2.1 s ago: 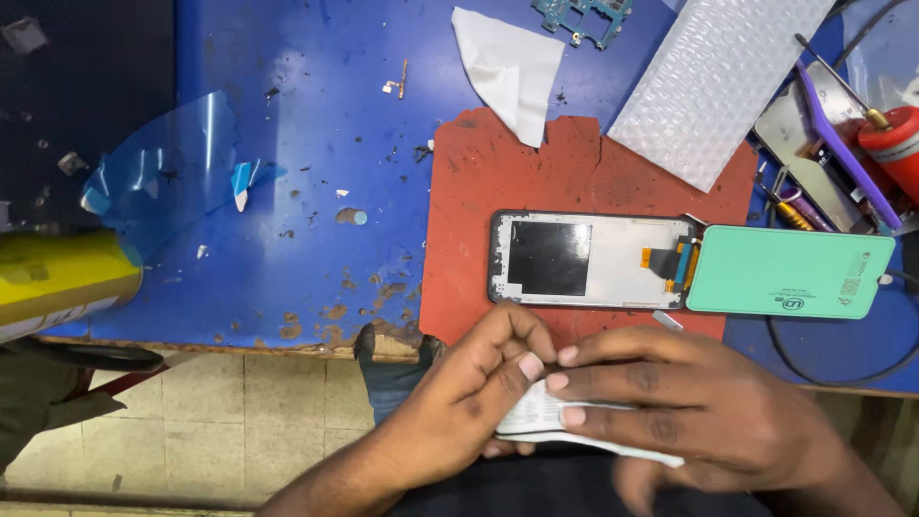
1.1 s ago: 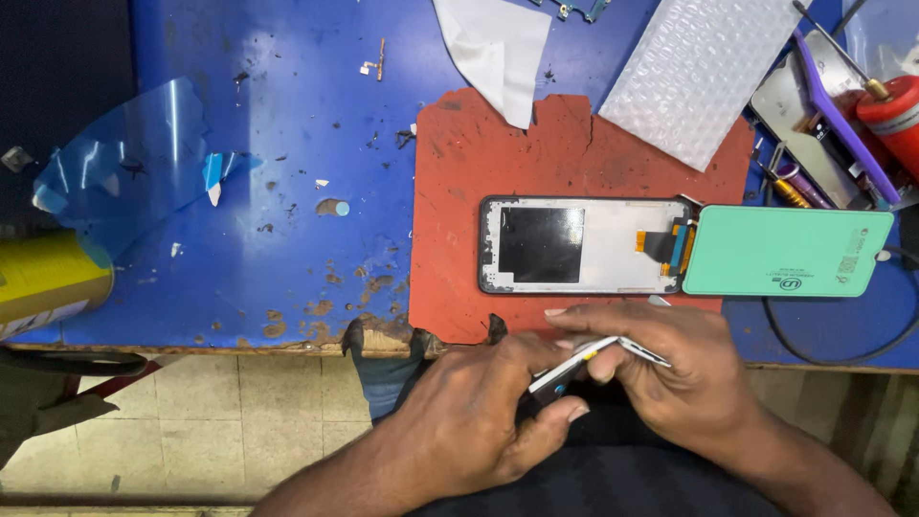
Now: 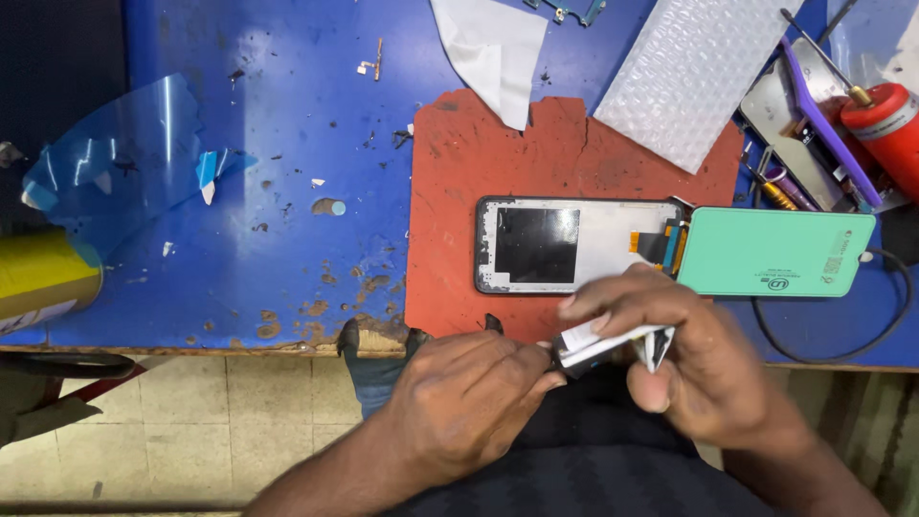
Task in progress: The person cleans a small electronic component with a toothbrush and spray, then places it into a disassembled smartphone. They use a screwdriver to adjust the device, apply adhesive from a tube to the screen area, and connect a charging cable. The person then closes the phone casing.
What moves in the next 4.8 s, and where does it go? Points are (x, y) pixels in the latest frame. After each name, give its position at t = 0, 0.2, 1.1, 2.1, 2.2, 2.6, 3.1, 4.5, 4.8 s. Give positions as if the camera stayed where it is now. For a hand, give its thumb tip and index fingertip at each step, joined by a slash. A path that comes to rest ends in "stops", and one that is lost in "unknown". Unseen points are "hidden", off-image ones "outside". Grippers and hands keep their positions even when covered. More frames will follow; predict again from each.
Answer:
black and white adhesive tube: (610, 348) (617, 338) (699, 260) (664, 305) (686, 274) (662, 252) (613, 241) (564, 242) (566, 241)
left hand: (559, 383)/(545, 362) (554, 371)/(545, 329) (456, 303)/(460, 278) (509, 316)/(510, 310) (469, 307)/(480, 304) (358, 223)/(325, 226) (490, 305)/(503, 277) (532, 304)/(530, 252) (534, 305)/(532, 252)
right hand: (639, 382)/(608, 325) (613, 353)/(604, 305) (666, 278)/(686, 234) (629, 316)/(654, 270) (651, 290)/(669, 250) (630, 255)/(661, 223) (624, 243)/(631, 201) (551, 246)/(577, 217) (553, 244)/(578, 216)

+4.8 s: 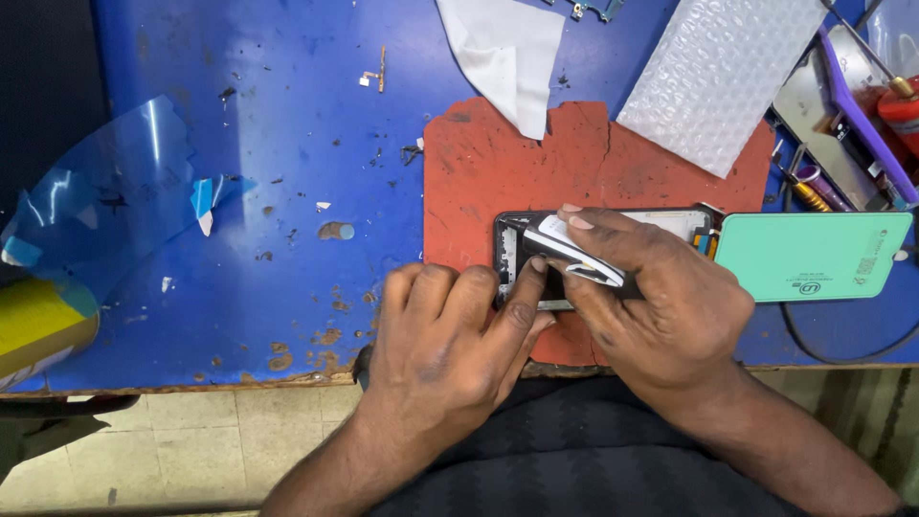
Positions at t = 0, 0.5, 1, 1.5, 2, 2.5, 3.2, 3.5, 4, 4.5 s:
black and white adhesive tube: (576, 253) (575, 254) (577, 253) (583, 254) (591, 252) (604, 253) (620, 252) (631, 251) (651, 250) (676, 249)
right hand: (561, 255)/(589, 226) (565, 251)/(592, 227) (564, 249)/(596, 227) (571, 248)/(602, 229) (581, 251)/(610, 231) (593, 253)/(626, 231) (611, 253)/(637, 226) (624, 253)/(644, 224) (643, 255)/(665, 226) (666, 251)/(691, 226)

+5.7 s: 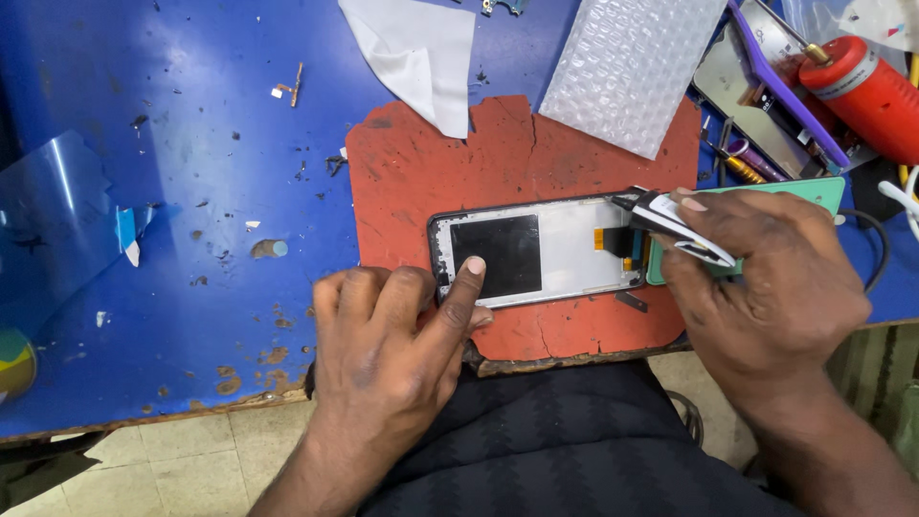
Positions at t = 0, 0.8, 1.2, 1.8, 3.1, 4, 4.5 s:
black and white adhesive tube: (681, 230) (702, 235) (685, 246) (651, 250) (508, 261) (507, 269) (508, 276)
left hand: (479, 313)/(484, 265) (482, 315)/(485, 264) (485, 315)/(486, 264) (489, 319)/(487, 267) (459, 324)/(427, 285) stops
right hand: (680, 231)/(701, 203) (700, 232)/(724, 204) (679, 255)/(706, 226) (648, 273)/(669, 228) (502, 268)/(504, 225) (499, 281)/(504, 240) (498, 287)/(502, 242)

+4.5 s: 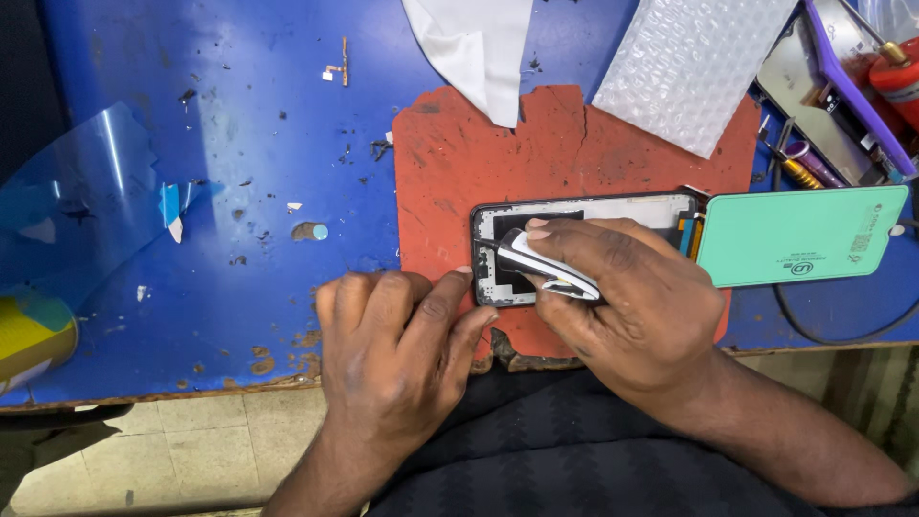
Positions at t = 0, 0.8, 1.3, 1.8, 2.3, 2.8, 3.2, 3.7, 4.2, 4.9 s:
black and white adhesive tube: (547, 266) (546, 280) (544, 287) (543, 295) (541, 304) (537, 315) (533, 321) (528, 317) (536, 306) (575, 300)
left hand: (490, 313)/(460, 272) (490, 312)/(459, 273) (486, 310)/(459, 272) (487, 311)/(457, 272) (488, 311)/(456, 273) (485, 313)/(451, 268) (474, 314)/(450, 266) (476, 309)/(446, 269) (472, 308)/(441, 269) (480, 323)/(500, 269)
right hand: (534, 276)/(544, 230) (534, 284)/(541, 244) (532, 297)/(538, 253) (531, 306)/(538, 264) (535, 314)/(536, 271) (527, 329)/(533, 279) (521, 343)/(526, 289) (530, 336)/(526, 289) (551, 327)/(530, 277) (598, 324)/(579, 281)

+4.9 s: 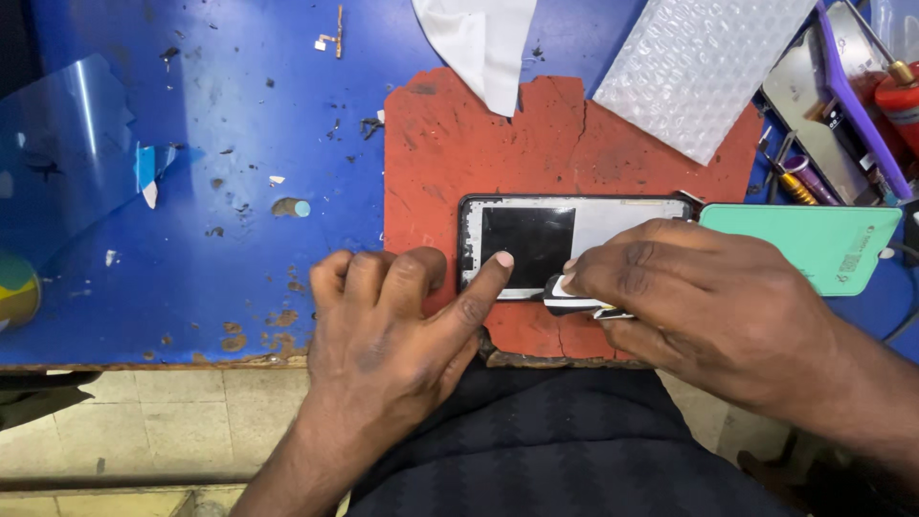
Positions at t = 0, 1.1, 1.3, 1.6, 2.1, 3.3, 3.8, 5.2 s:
black and white adhesive tube: (577, 300) (637, 296) (646, 295) (665, 295) (694, 297) outside outside outside
phone screen with green backing and black front: (798, 241) (798, 241) (798, 241) (798, 241) (798, 241) (798, 241) (918, 252) (870, 256)
left hand: (476, 317)/(502, 262) (500, 312)/(493, 258) (498, 309)/(494, 257) (500, 305)/(495, 255) (497, 305)/(493, 256) (472, 282)/(490, 246) (802, 317)/(855, 226) (800, 280)/(913, 196)
right hand: (599, 326)/(584, 281) (666, 331)/(637, 274) (671, 329)/(643, 271) (692, 328)/(669, 275) (728, 328)/(698, 276) outside outside outside

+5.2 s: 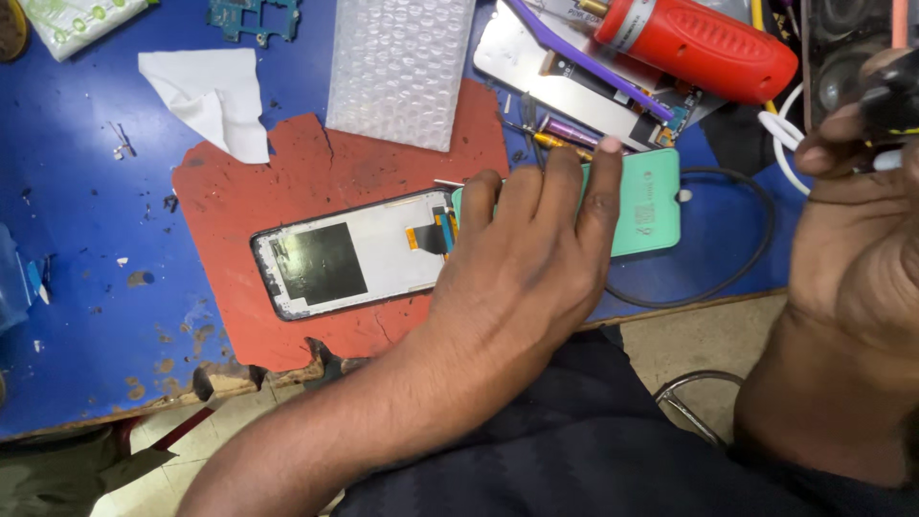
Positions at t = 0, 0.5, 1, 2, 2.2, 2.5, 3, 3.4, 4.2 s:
black and white adhesive tube: (893, 108) (712, 158) (533, 225) (510, 252) (506, 253) (490, 251) (482, 228) (476, 208) (460, 169)
phone screen with green backing and black front: (582, 205) (377, 282) (333, 285) (332, 280) (331, 279) (333, 281) (332, 284) (335, 286) (340, 286)
left hand: (575, 239)/(609, 134) (422, 350)/(329, 179) (366, 336)/(270, 210) (358, 334)/(278, 203) (355, 331)/(280, 203) (355, 335)/(278, 207) (353, 339)/(279, 210) (359, 338)/(276, 210) (362, 339)/(280, 210)
right hand: (786, 155)/(831, 104) (655, 175)/(700, 122) (520, 233)/(550, 170) (498, 264)/(507, 205) (492, 268)/(493, 209) (473, 271)/(469, 207) (463, 253)/(456, 184) (456, 221)/(450, 162) (443, 183)/(424, 120)

